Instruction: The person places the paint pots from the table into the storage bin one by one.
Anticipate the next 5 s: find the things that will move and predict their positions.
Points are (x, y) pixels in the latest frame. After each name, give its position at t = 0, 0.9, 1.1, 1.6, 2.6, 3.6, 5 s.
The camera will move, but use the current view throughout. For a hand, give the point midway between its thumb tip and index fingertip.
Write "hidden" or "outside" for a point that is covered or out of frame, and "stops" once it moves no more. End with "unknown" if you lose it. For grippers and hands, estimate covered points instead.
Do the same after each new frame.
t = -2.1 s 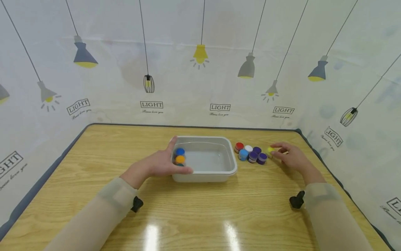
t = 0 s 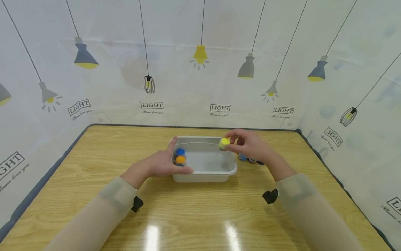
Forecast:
yellow-lidded paint pot: (224, 144) (193, 149) (191, 150) (190, 153) stops
right hand: (224, 143) (194, 148) (191, 148) (191, 152) (190, 152) (190, 152) (247, 149)

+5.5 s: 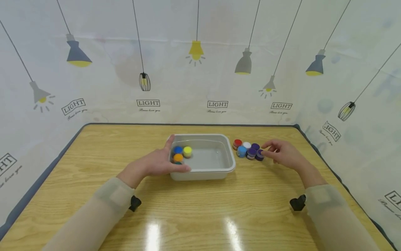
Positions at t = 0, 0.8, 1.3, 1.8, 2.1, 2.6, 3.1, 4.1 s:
purple-lidded paint pot: (260, 155) (261, 155) (263, 155) (263, 155) (263, 155) (264, 154) (264, 149) (215, 145)
right hand: (259, 150) (258, 152) (260, 152) (260, 152) (260, 151) (261, 152) (262, 147) (217, 144)

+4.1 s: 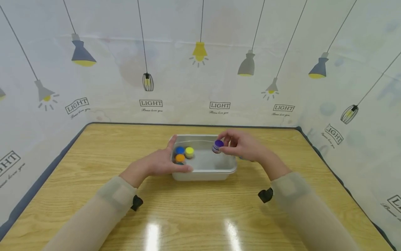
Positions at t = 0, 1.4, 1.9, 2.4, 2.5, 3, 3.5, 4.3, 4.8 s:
purple-lidded paint pot: (218, 146) (190, 159) stops
right hand: (219, 145) (191, 157) (190, 157) (190, 157) (190, 157) (190, 151) (216, 139) (255, 152) (253, 153)

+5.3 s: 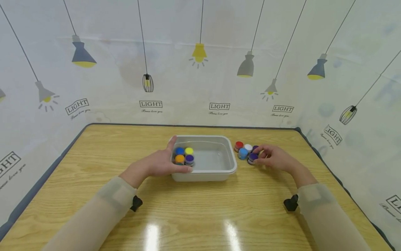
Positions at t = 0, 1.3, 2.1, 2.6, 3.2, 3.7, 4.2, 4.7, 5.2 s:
purple-lidded paint pot: (253, 158) (233, 153) (206, 156) (193, 162) (190, 164) stops
right hand: (252, 156) (233, 153) (207, 155) (195, 161) (191, 164) (190, 164) (190, 164) (190, 164) (205, 150)

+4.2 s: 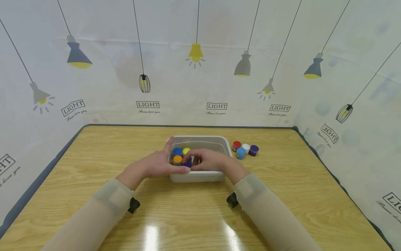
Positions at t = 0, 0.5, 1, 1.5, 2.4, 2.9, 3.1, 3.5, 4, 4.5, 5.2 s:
purple-lidded paint pot: (254, 150) (254, 150) (254, 150) (254, 150) (254, 150) (253, 151) (254, 151) (257, 154) (258, 156) (253, 151) (230, 148)
right hand: (187, 164) (187, 164) (202, 150) (240, 147) (256, 148) (252, 146) (252, 147) (255, 150) (255, 153) (252, 149) (231, 148)

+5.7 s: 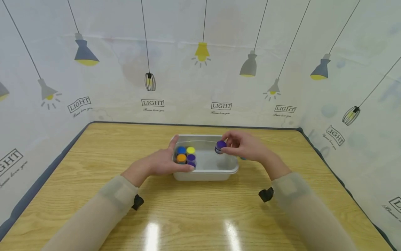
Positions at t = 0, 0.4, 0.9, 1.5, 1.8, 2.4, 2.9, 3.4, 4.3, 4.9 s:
purple-lidded paint pot: (221, 146) (209, 144) (202, 146) (202, 151) stops
right hand: (221, 146) (209, 145) (201, 146) (202, 150) (202, 150) (202, 149) (202, 145) (227, 138) (254, 149) (248, 147)

